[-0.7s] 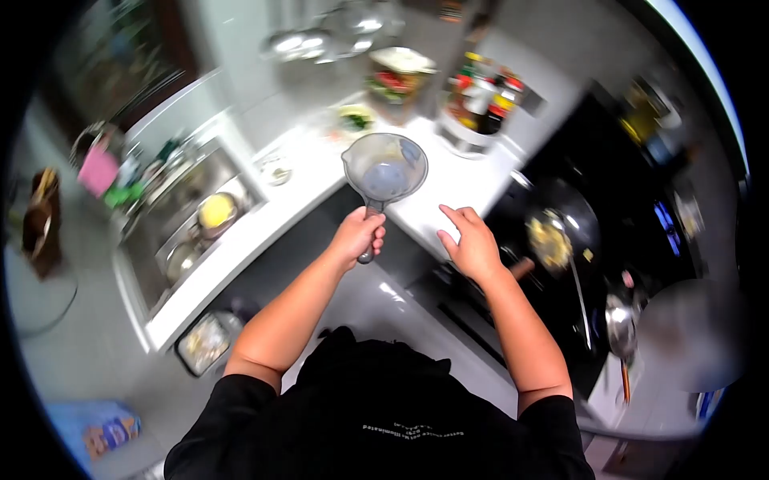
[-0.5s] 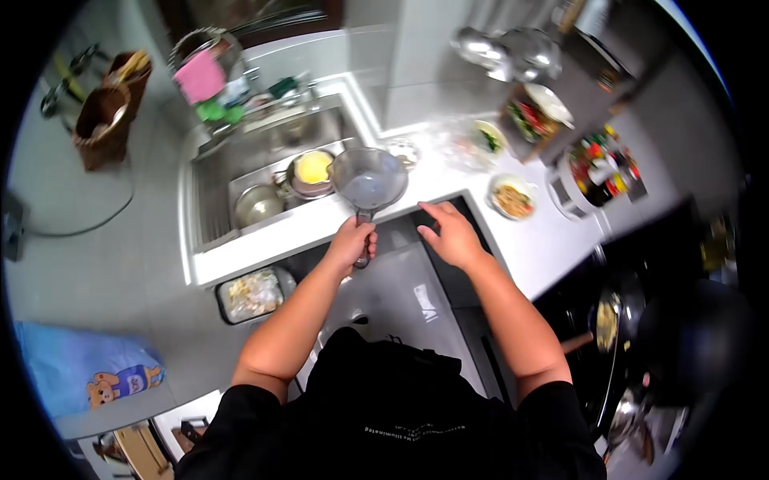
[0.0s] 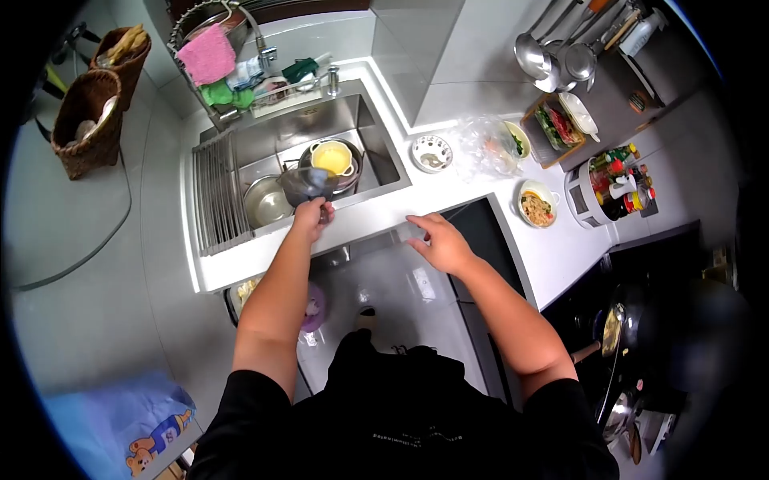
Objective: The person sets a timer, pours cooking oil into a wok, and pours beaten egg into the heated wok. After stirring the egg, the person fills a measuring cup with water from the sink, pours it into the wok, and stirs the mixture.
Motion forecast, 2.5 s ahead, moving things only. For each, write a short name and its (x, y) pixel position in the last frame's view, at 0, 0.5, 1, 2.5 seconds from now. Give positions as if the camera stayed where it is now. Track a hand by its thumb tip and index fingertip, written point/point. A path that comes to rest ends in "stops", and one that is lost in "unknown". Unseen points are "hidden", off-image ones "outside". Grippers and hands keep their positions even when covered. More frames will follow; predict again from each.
left hand: (323, 200)/(326, 203) (542, 277)/(542, 265) (585, 360)/(578, 352) (594, 355)/(587, 353)
right hand: (412, 244)/(409, 219) (571, 299)/(581, 283) (601, 405)/(612, 402) (618, 408)/(617, 405)

